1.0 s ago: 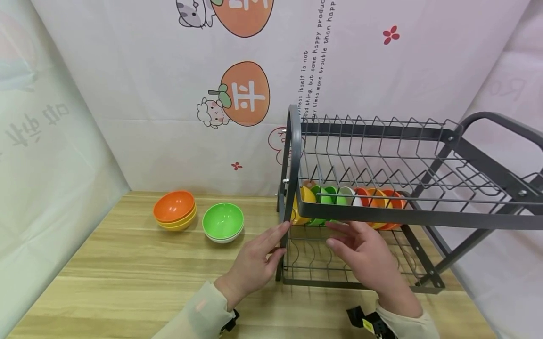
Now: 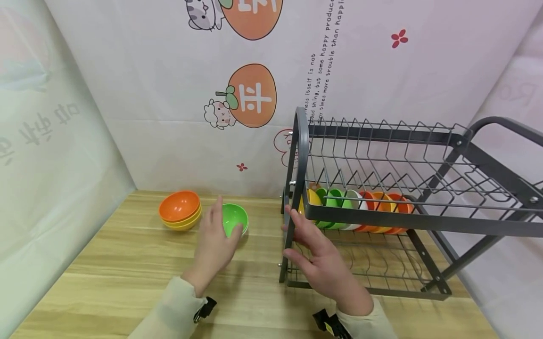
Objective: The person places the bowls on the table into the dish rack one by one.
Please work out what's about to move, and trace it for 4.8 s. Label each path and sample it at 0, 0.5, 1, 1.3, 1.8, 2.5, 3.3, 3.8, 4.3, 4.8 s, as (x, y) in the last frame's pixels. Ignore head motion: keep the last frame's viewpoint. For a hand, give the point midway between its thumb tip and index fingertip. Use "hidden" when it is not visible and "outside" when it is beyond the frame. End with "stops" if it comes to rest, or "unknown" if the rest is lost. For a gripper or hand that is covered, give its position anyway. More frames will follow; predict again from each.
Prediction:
green plastic bowl: (232, 218) (232, 218) (228, 222) (229, 221) (228, 224) (227, 226) (230, 223) (238, 231) (245, 248) (253, 256)
left hand: (237, 210) (220, 211) (222, 214) (220, 218) (220, 221) (219, 222) (224, 219) (232, 226) (239, 241) (246, 248)
right hand: (293, 232) (293, 228) (293, 227) (293, 227) (294, 227) (294, 227) (293, 227) (293, 228) (293, 228) (307, 244)

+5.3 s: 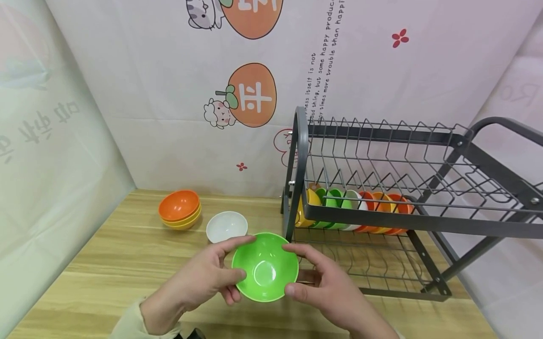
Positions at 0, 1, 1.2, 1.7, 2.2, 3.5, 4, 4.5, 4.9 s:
green plastic bowl: (265, 267) (286, 276) (304, 280) (342, 251) (323, 246) (308, 242) stops
left hand: (258, 257) (275, 262) (275, 249) (284, 244) (292, 239) stops
right hand: (288, 264) (301, 267) (317, 272) (342, 249) (322, 245) (304, 244) (305, 243) (306, 242) (309, 237)

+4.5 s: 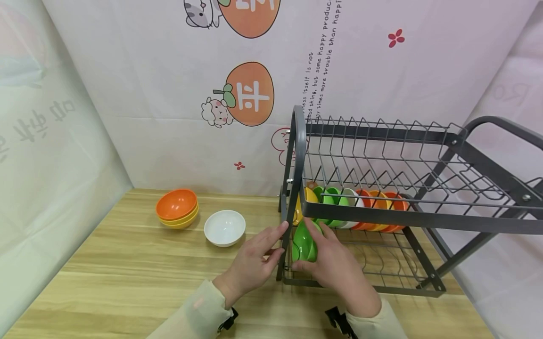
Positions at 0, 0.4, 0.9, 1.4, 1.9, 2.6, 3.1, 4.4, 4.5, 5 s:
white plastic bowl: (225, 228) (225, 228) (225, 228) (225, 228) (224, 228) (225, 227) (226, 230) (246, 249) (248, 252) (258, 263)
left hand: (291, 236) (291, 237) (283, 235) (229, 216) (223, 226) (222, 229) (223, 230) (239, 246) (240, 248) (250, 258)
right hand: (304, 240) (306, 235) (294, 222) (293, 220) (292, 220) (292, 220) (293, 220) (295, 222) (300, 228) (284, 260)

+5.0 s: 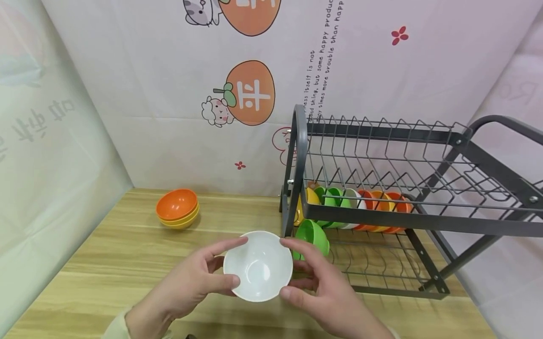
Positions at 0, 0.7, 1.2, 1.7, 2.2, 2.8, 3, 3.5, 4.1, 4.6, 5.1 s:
white plastic bowl: (258, 266) (270, 276) (328, 264) (370, 247) (348, 247) (333, 244) (332, 243) (329, 244) (328, 240) (329, 241) (334, 244)
left hand: (250, 259) (261, 266) (266, 238) (286, 241) (292, 238) stops
right hand: (284, 262) (284, 266) (341, 256) (371, 241) (349, 247) (331, 245) (327, 245) (323, 246) (324, 246) (326, 246) (330, 237)

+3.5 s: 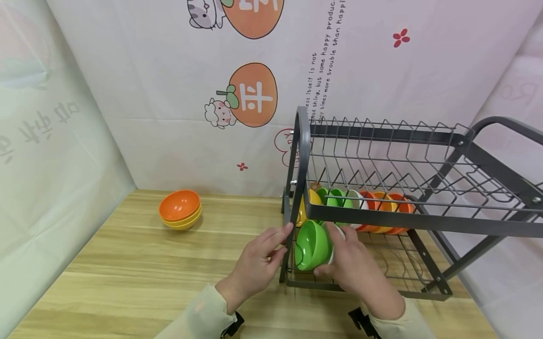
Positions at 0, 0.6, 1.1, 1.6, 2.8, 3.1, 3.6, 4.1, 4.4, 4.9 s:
left hand: (295, 237) (296, 237) (296, 237) (294, 238) (257, 221) (228, 206) (168, 200) (170, 209) (171, 207) (170, 204)
right hand: (325, 247) (327, 247) (329, 247) (333, 238) (293, 224) stops

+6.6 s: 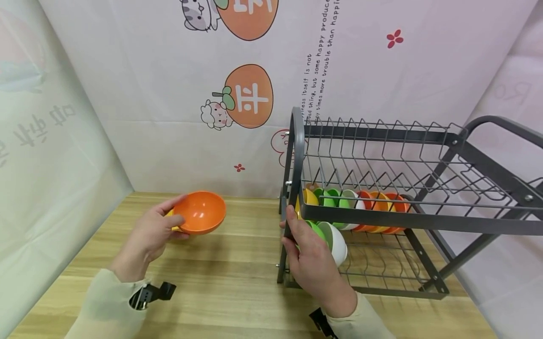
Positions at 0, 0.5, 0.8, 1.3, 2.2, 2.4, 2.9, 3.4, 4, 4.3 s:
orange plastic bowl: (199, 213) (221, 228) (233, 238) (253, 257) (284, 268) (319, 271) (384, 254) (372, 249) (356, 248) (353, 249)
left hand: (191, 207) (213, 219) (223, 227) (244, 243) (263, 242) (270, 235) (288, 244) (292, 243) stops
right hand: (289, 224) (290, 227) (290, 256) (277, 257) (308, 261) (342, 260) (401, 250) (374, 251) (352, 249) (347, 247)

